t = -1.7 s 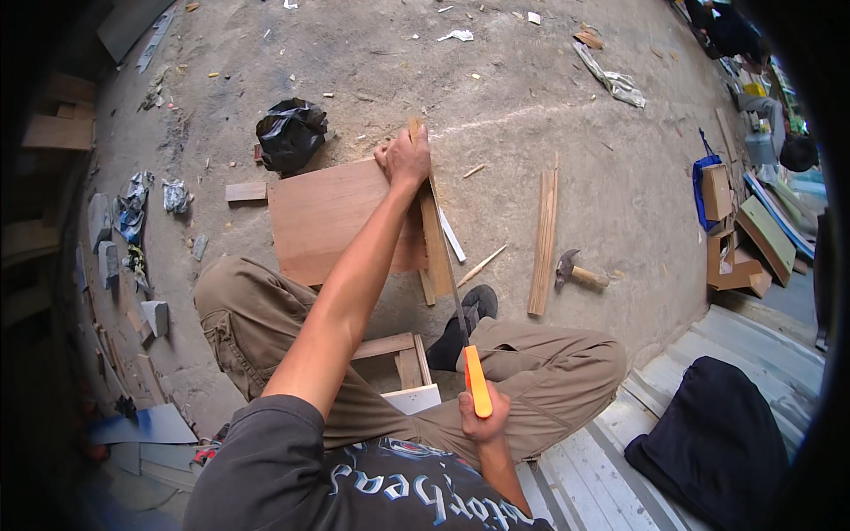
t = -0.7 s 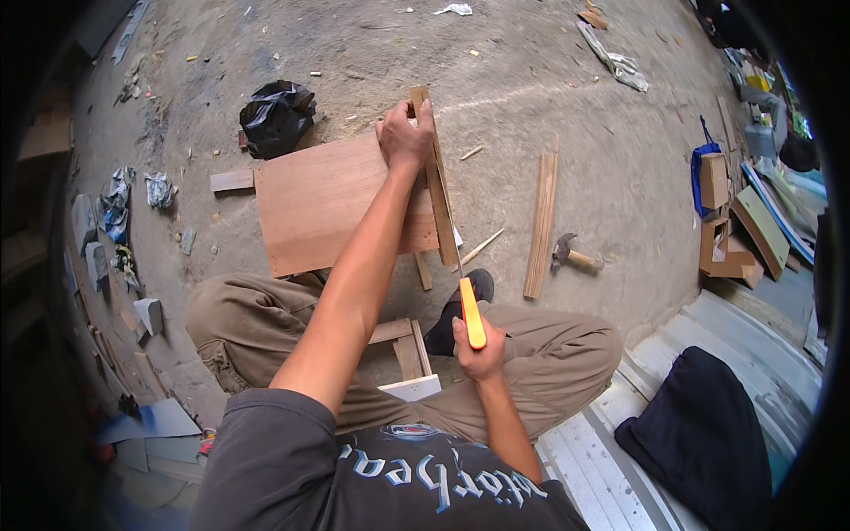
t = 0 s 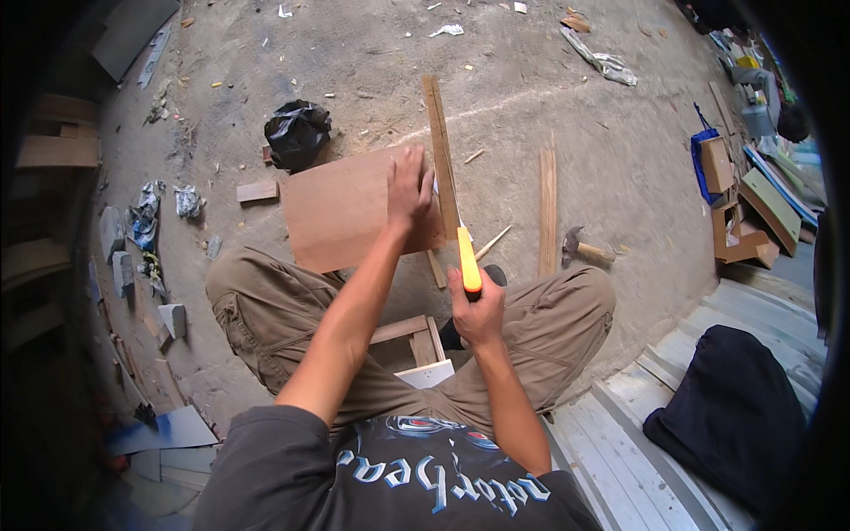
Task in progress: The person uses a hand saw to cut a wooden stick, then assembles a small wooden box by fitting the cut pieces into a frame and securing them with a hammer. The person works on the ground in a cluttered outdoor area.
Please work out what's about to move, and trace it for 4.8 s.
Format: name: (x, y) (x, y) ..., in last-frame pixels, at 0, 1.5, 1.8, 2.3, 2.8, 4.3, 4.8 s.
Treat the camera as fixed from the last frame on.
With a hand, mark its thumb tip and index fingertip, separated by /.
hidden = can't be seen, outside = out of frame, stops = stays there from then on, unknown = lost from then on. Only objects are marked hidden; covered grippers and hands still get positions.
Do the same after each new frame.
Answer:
orange-handled hand saw: (460, 223) (456, 258) (467, 250) (463, 262) (460, 229) (451, 186) (470, 115)
partly split wooden stick: (441, 155) (419, 143) (435, 137) (426, 146) hidden (429, 141) (435, 184)
right hand: (451, 270)/(459, 281) (455, 314)/(462, 319) (468, 311)/(470, 320) (467, 317)/(471, 326) (467, 292)/(467, 300) (453, 228)/(455, 245) (462, 206)/(461, 219)

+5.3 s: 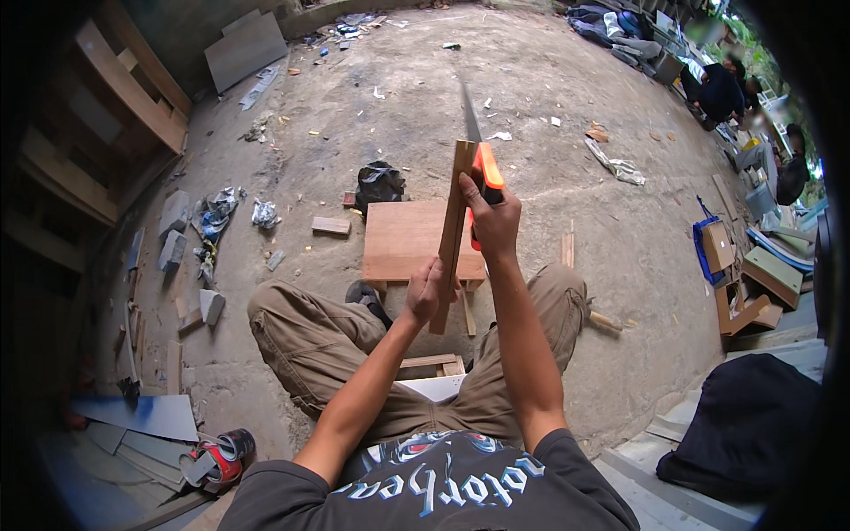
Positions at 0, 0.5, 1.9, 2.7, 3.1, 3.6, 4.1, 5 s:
orange-handled hand saw: (478, 143) (429, 147) (431, 230) (450, 227) (455, 225) (470, 230) (461, 235) (505, 216)
partly split wooden stick: (453, 232) (439, 228) (394, 258) (431, 272) (437, 273) (402, 266) (411, 260) (457, 256)
left hand: (438, 261)/(452, 268) (442, 234)/(439, 212) (365, 214)/(374, 217) (426, 240)/(428, 236) (431, 239)/(431, 237) (379, 222)/(385, 219) (405, 234)/(406, 230) (452, 270)/(446, 252)
right hand: (467, 177)/(471, 172) (448, 213)/(451, 197) (434, 270)/(445, 275) (439, 269)/(445, 268) (444, 267)/(451, 265) (461, 265)/(464, 267) (466, 281)/(466, 274) (463, 269)/(483, 263)

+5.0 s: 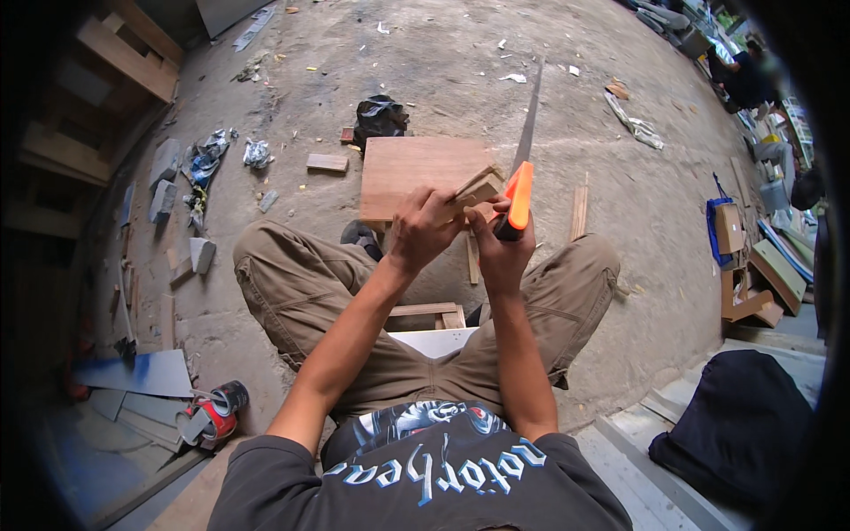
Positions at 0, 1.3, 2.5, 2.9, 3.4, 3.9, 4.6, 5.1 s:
orange-handled hand saw: (523, 157) (515, 168) (514, 160) (520, 159) (488, 172) (498, 166) (512, 164) (517, 129)
partly split wooden stick: (465, 198) (470, 253) (458, 220) (465, 218) (445, 235) (452, 246) (462, 241) (459, 189)
left hand: (459, 214)/(453, 193) (469, 217)/(479, 212) (472, 222)/(457, 206) (460, 215)/(458, 200) (426, 191)/(436, 179) (448, 207)/(452, 193) (463, 228)/(466, 208) (458, 174)/(462, 146)
right hand: (471, 213)/(495, 208) (488, 201)/(502, 205) (484, 211)/(499, 206) (475, 213)/(494, 205) (461, 220)/(477, 215) (464, 214)/(479, 211) (478, 212)/(485, 208) (474, 176)/(484, 173)

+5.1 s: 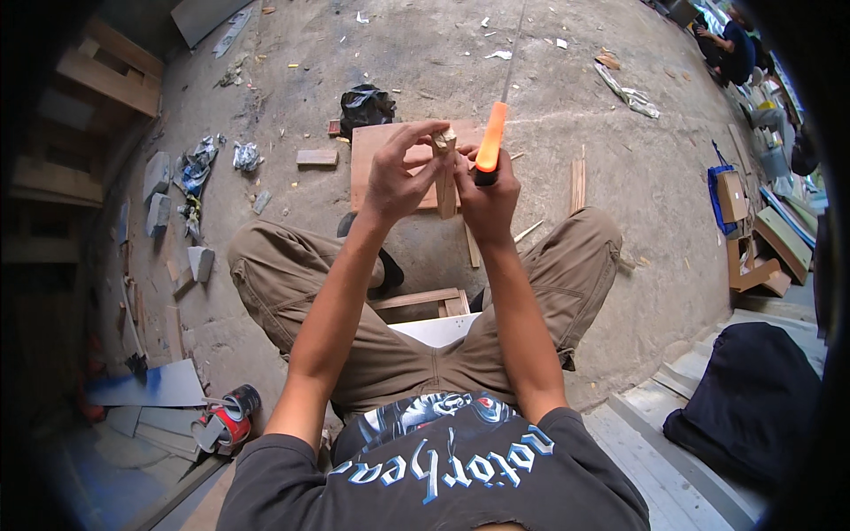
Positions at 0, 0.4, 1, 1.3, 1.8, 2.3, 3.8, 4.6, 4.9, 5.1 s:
orange-handled hand saw: (501, 105) (511, 105) (473, 153) (475, 151) (483, 153) (493, 159) (475, 109) (491, 93) (497, 118) (469, 140)
partly split wooden stick: (445, 173) (417, 145) (417, 165) (442, 181) (440, 179) (455, 183) (430, 139) (465, 173) (427, 154) (418, 157)
left hand: (442, 158)/(443, 128) (384, 120)/(377, 96) (375, 131)/(378, 119) (425, 158)/(428, 150) (423, 161)/(428, 156) (440, 154)/(444, 155) (429, 125)/(431, 119) (459, 161)/(461, 154) (407, 126)/(411, 129) (399, 129)/(400, 133)
right hand: (460, 158)/(470, 154) (476, 147)/(485, 147) (449, 202)/(466, 182) (449, 201)/(463, 193) (451, 198)/(468, 192) (462, 196)/(480, 192) (441, 157)/(466, 149) (465, 139)/(482, 138) (454, 165)/(477, 155) (438, 199)/(462, 178)

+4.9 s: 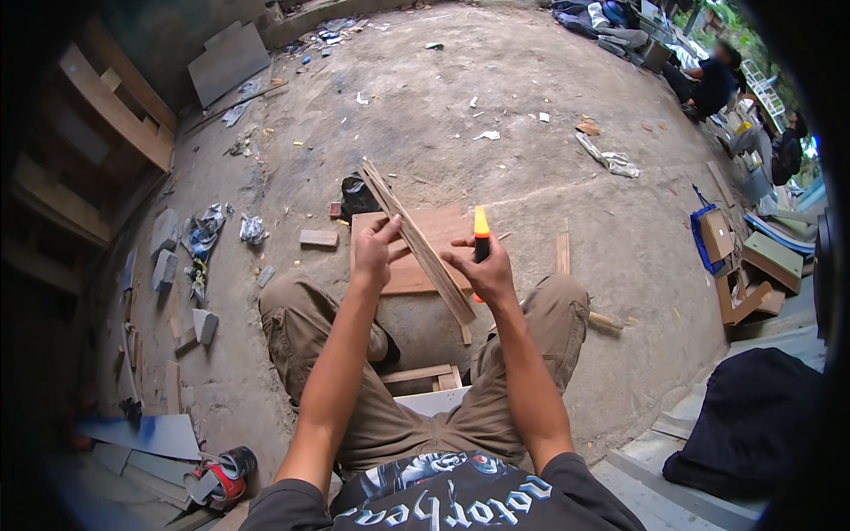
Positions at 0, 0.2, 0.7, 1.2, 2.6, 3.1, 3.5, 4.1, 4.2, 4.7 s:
orange-handled hand saw: (479, 208) (455, 230) (476, 241) (522, 258) (500, 301) (501, 322) (502, 312) (494, 284) (497, 275) (489, 263)
partly split wooden stick: (418, 243) (411, 246) (440, 247) (457, 256) (467, 244) (468, 245) (468, 245) (469, 245) stops
left hand: (400, 218)/(404, 219) (393, 220)/(395, 223) (419, 225)/(431, 227) (458, 228)/(455, 234) (463, 222)/(455, 213) (462, 222)/(456, 212) (462, 223)/(455, 213) (469, 243)/(458, 224) (471, 247)/(460, 225) (469, 252)/(462, 227)
right hand: (442, 255)/(462, 243) (428, 285)/(450, 265) (455, 293)/(471, 281) (503, 288)/(509, 291) (502, 350)/(509, 362) (506, 374)/(513, 383) (506, 362)/(510, 370) (494, 316)/(497, 329) (494, 304)/(496, 316) (492, 297)/(491, 306)

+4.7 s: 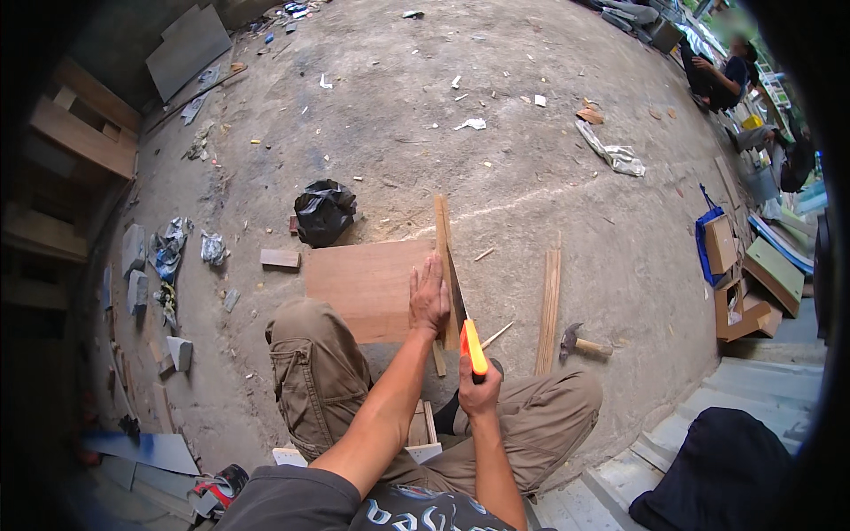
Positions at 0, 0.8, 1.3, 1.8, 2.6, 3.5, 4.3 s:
orange-handled hand saw: (464, 316) (477, 380) (477, 372) (475, 366) (468, 310) (485, 375) (471, 378)
partly split wooden stick: (445, 271) (445, 273) (445, 273) (445, 272) (451, 274) (450, 273) (471, 267)
right hand: (463, 361)/(464, 364) (487, 429)/(484, 439) (483, 421)/(480, 432) (482, 417)/(480, 424) (475, 351)/(472, 363) (497, 418)/(495, 426) (448, 442)/(457, 440)

